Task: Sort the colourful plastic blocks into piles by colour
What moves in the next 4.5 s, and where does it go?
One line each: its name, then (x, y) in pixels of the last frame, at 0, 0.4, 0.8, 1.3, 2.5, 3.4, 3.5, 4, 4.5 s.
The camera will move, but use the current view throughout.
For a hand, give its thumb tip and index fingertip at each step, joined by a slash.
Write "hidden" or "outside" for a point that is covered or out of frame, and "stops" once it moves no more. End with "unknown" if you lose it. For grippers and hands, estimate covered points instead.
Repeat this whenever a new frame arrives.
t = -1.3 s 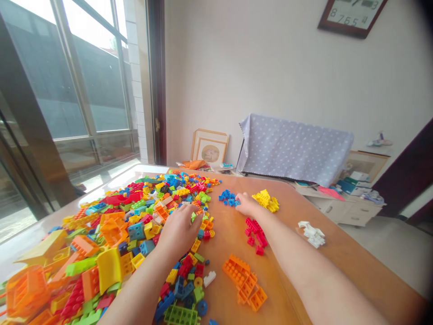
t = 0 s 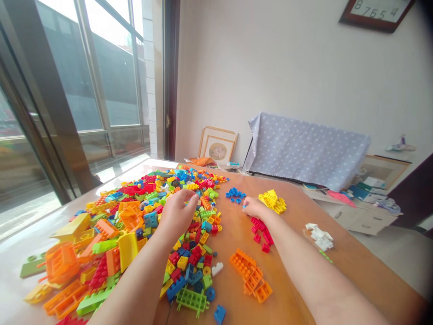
left hand: (198, 196)/(196, 197) (195, 192)/(193, 197) (192, 190)/(190, 195) (198, 193)/(195, 197) (215, 216)/(214, 214) (214, 215)/(212, 215) (212, 215)/(210, 215) (203, 208)/(204, 205) (196, 204)/(195, 201)
right hand: (246, 213)/(245, 208) (243, 211)/(243, 207) (240, 209)/(240, 206) (227, 205)/(226, 203) (259, 233)/(258, 227) (261, 235)/(256, 230) (262, 233)/(257, 227) (253, 264)/(247, 241) (243, 251)/(236, 235)

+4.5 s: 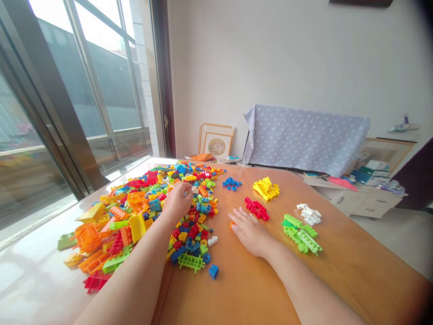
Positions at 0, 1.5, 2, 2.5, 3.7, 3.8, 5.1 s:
small orange block: hidden hidden (217, 201) (217, 199) (238, 206) (237, 206) hidden
bunch of long orange blocks: (232, 226) (232, 226) (232, 226) (232, 226) (232, 226) (232, 226) (245, 227)
left hand: (191, 191)/(192, 189) (201, 190)/(206, 186) (213, 203)/(216, 198) (217, 203)/(215, 197) (247, 213)/(239, 212) (246, 214)/(236, 213) (237, 231)/(234, 223)
right hand: (233, 226)/(229, 215) (257, 206)/(256, 216) (257, 206)/(257, 215) (258, 205)/(257, 214) (253, 209)/(251, 212) (253, 210)/(252, 214) (249, 242)/(251, 227)

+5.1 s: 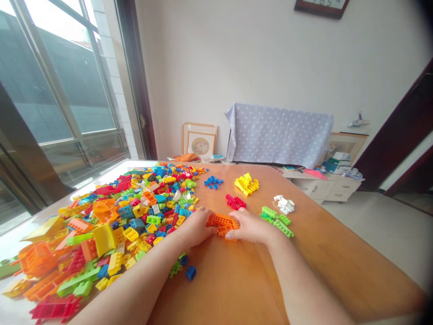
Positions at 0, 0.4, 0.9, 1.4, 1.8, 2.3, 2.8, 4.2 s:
narrow orange block: hidden hidden hidden hidden hidden (156, 190) (191, 196) (207, 220)
left hand: (216, 229)/(214, 222) (214, 231)/(214, 218) (169, 200)/(176, 193) (154, 206)/(162, 198) (151, 184)/(154, 181) (149, 184)/(151, 181) (186, 189)/(185, 190) (168, 204)/(169, 204)
right hand: (227, 239)/(230, 224) (226, 235)/(228, 219) (225, 220)/(226, 209) (225, 217)/(225, 209) (227, 214)/(227, 208) (228, 214)/(227, 207) (227, 210)/(226, 205) (221, 223)/(224, 221)

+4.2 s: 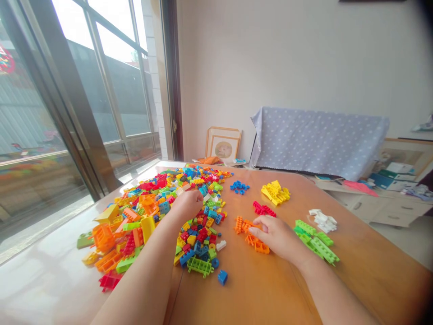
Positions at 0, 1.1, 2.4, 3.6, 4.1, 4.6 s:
left hand: (200, 204)/(201, 204) (202, 203)/(201, 203) (210, 213)/(215, 207) (220, 205)/(220, 199) (206, 202)/(208, 198) (215, 216)/(213, 211)
right hand: (253, 230)/(255, 228) (256, 220)/(255, 220) stops

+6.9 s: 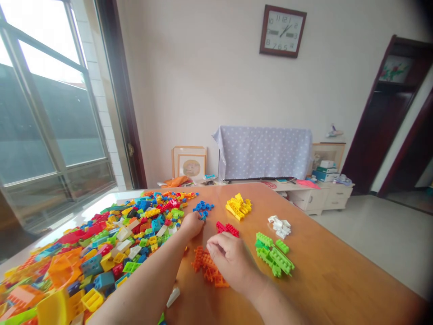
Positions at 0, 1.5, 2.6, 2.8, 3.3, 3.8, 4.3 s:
small light blue block: (202, 217) (198, 219) (198, 219) (198, 219) (199, 219) (200, 222) (192, 226)
left hand: (203, 222)/(201, 221) (140, 236)/(142, 233) (151, 244)/(157, 236) (142, 238)/(146, 232) (134, 236)/(139, 233) stops
right hand: (212, 246)/(210, 252) (204, 264)/(212, 276) (206, 257)/(207, 264) (209, 247)/(208, 245) (202, 222)/(200, 217) (203, 224)/(201, 222) (193, 228)/(195, 225)

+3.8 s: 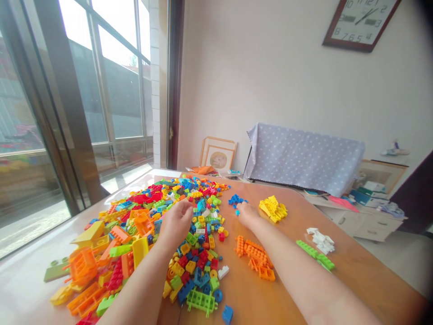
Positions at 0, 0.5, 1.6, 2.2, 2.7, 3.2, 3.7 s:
small yellow block: hidden hidden hidden (224, 231) (240, 215) hidden hidden
left hand: (193, 208)/(193, 209) (194, 208)/(194, 210) (208, 234)/(214, 231) (211, 244)/(215, 241) (208, 223)/(210, 221) (210, 220)/(210, 217) (208, 217)/(210, 216)
right hand: (240, 215)/(238, 212) (233, 215)/(234, 213) (223, 238)/(220, 231) (224, 237)/(225, 231) (239, 208)/(238, 211) (226, 226)/(223, 222) (223, 224)/(223, 224)

